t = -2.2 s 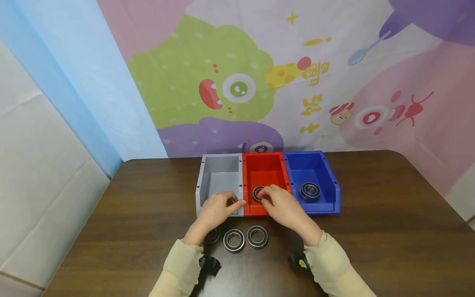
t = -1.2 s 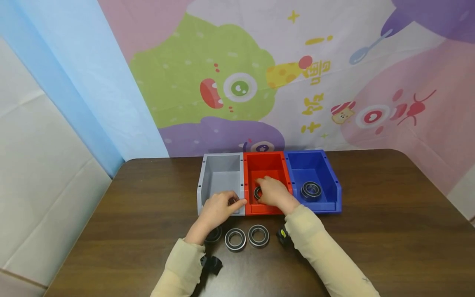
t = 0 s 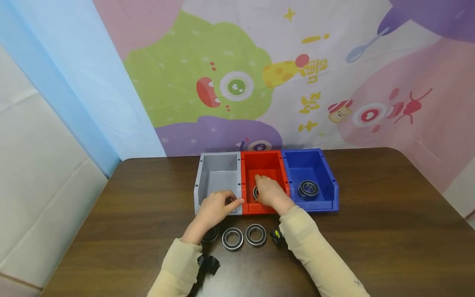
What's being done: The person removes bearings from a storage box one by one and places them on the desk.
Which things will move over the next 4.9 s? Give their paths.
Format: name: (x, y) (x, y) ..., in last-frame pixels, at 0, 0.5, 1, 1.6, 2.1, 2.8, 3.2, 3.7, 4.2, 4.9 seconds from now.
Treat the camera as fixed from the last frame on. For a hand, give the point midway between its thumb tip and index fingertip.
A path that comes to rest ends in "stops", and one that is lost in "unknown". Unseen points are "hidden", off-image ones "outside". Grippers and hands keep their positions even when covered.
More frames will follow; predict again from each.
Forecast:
black and silver ball bearing: (258, 193) (259, 192) (259, 190) (257, 189) (256, 188) (259, 186) (263, 197) (266, 210) (271, 221) (274, 234)
right hand: (252, 187) (253, 184) (252, 187) (248, 186) (246, 182) (249, 182) (250, 194) (253, 208) (262, 222) (269, 233)

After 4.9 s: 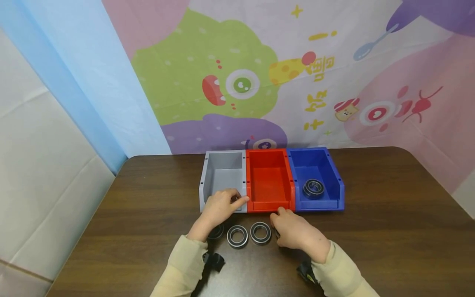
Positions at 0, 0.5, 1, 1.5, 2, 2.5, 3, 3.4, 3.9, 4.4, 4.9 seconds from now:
right hand: (274, 231) (271, 228) (269, 229) (270, 228) (269, 228) (270, 230) (269, 231) (278, 213) (291, 180) (301, 176) (299, 182)

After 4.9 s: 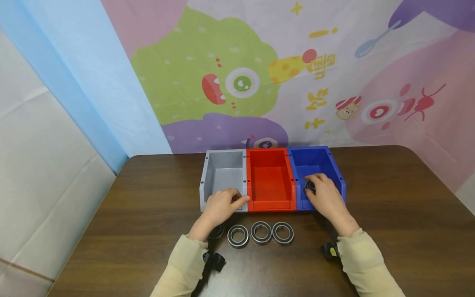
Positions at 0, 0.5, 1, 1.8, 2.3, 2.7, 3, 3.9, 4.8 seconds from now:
right hand: (300, 181) (300, 183) (301, 183) (301, 184) (303, 183) (303, 183) (303, 182) (304, 179) (300, 192)

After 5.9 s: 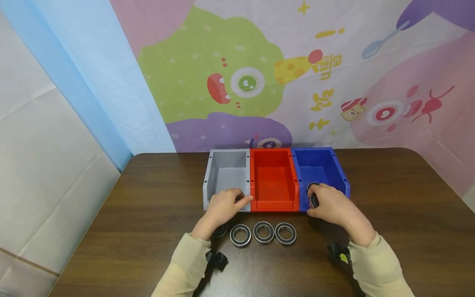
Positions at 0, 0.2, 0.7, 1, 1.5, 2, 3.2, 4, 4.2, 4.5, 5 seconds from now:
black and silver ball bearing: (315, 200) (315, 203) (312, 209) (309, 213) (307, 223) (307, 233) (305, 238) (305, 240) hidden hidden hidden
right hand: (302, 202) (302, 205) (302, 211) (300, 215) (298, 225) (298, 234) (296, 236) stops

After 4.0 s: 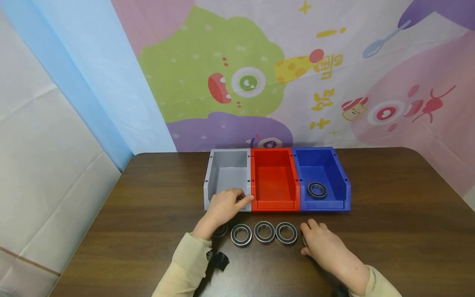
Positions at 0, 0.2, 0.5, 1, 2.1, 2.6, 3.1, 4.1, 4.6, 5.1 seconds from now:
right hand: (297, 238) (297, 237) (296, 237) (296, 238) (305, 202) (304, 181) (302, 185) (305, 188) stops

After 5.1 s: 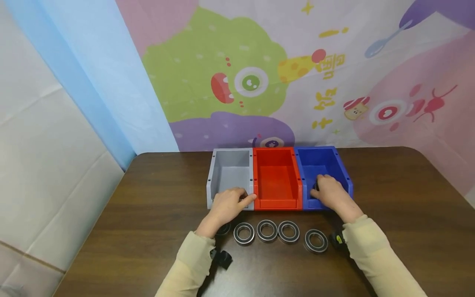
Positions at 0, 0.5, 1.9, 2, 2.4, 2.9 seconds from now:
black and silver ball bearing: (317, 186) (316, 187) (335, 226) (336, 226) (335, 231) (335, 231)
right hand: (309, 185) (305, 182) (319, 227) stops

